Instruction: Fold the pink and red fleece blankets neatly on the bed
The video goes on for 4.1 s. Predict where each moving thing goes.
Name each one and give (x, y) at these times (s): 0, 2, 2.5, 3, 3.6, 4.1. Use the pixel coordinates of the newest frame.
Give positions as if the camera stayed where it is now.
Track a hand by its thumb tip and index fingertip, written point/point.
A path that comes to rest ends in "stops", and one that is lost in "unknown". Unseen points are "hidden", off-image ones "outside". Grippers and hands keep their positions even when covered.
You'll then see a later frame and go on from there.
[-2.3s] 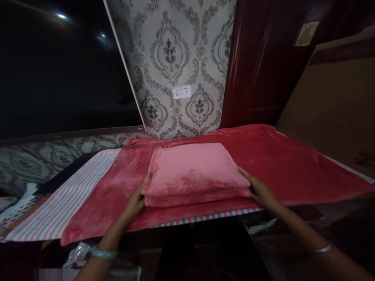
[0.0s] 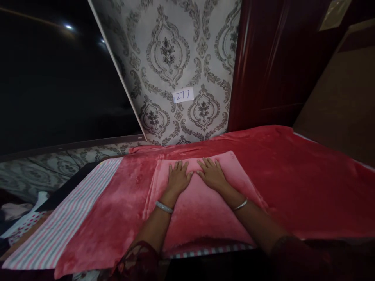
pink fleece blanket: (201, 194) (201, 194) (201, 194) (201, 194) (202, 202) (204, 195)
left hand: (191, 172)/(186, 163) (169, 192)/(163, 178) (164, 209)/(159, 192) (160, 232)/(146, 208) (140, 234)/(140, 216) (145, 245)/(151, 218)

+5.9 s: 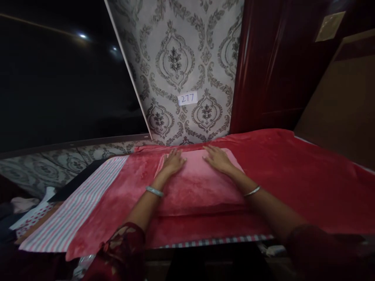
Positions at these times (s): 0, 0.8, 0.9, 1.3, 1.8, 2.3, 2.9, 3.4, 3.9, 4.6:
left hand: (183, 160)/(181, 152) (186, 168)/(181, 160) (185, 169)/(181, 160) (187, 168)/(181, 160) (187, 169)/(182, 160) (187, 168)/(182, 160) (185, 163)/(180, 156) (177, 158)/(173, 155) (178, 157)/(173, 154) (197, 209)/(197, 188)
right hand: (205, 157)/(204, 148) (196, 171)/(190, 165) (184, 178)/(176, 174) (177, 192)/(167, 188) (178, 197)/(168, 190) (176, 202)/(166, 201) (208, 162)/(205, 154) (216, 157)/(216, 153) (216, 157)/(217, 152) (224, 203)/(218, 184)

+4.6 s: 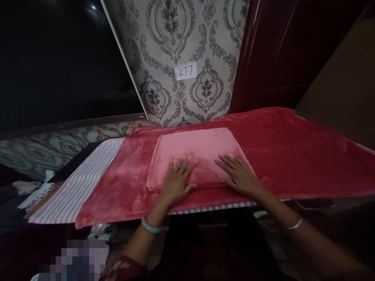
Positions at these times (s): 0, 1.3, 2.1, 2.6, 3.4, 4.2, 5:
left hand: (194, 184)/(194, 166) (206, 196)/(209, 172) (205, 199)/(210, 175) (187, 194)/(189, 173) (187, 197)/(189, 176) (201, 156)/(203, 147) (180, 139)/(175, 134)
right hand: (219, 178)/(214, 161) (196, 160)/(185, 153) (208, 137)/(207, 131) (171, 165)/(164, 157) (193, 133)/(193, 133) (194, 163)/(189, 154) (193, 163)/(188, 155)

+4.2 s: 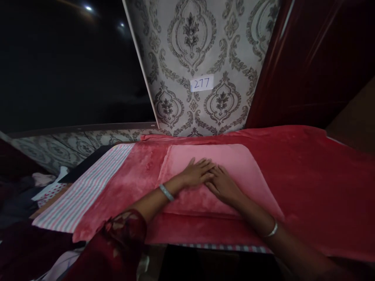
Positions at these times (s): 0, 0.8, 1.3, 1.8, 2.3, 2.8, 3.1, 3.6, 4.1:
left hand: (214, 175)/(216, 164) (192, 153)/(186, 146) (211, 189)/(211, 171) (210, 189)/(212, 173) (210, 188)/(212, 173) (211, 186)/(211, 171) (211, 186)/(211, 172) (210, 184)/(206, 166) (198, 156)/(197, 148)
right hand: (205, 182)/(200, 171) (204, 182)/(199, 171) (203, 163)/(197, 155) (228, 148)/(230, 144) (223, 151)/(223, 140) (223, 176)/(223, 164) (238, 178)/(239, 167) (212, 175)/(205, 164) (209, 179)/(202, 168)

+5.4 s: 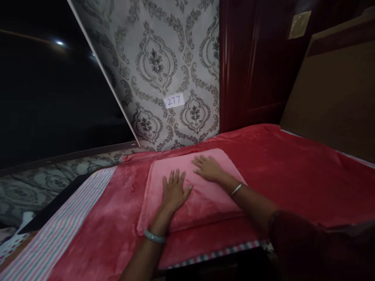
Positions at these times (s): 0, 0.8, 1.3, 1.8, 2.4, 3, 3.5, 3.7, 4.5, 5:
left hand: (189, 186)/(184, 172) (190, 186)/(185, 173) (190, 186)/(184, 173) (184, 171)/(183, 163) (164, 165)/(159, 161) (191, 184)/(184, 171) (192, 185)/(185, 172) unknown
right hand: (195, 169)/(191, 162) (195, 168)/(190, 161) (192, 170)/(191, 161) (191, 177)/(189, 167) (191, 177)/(189, 167) (190, 179)/(183, 170) (207, 159)/(207, 153) (207, 158)/(207, 153) (194, 173)/(191, 164) (194, 173)/(192, 164)

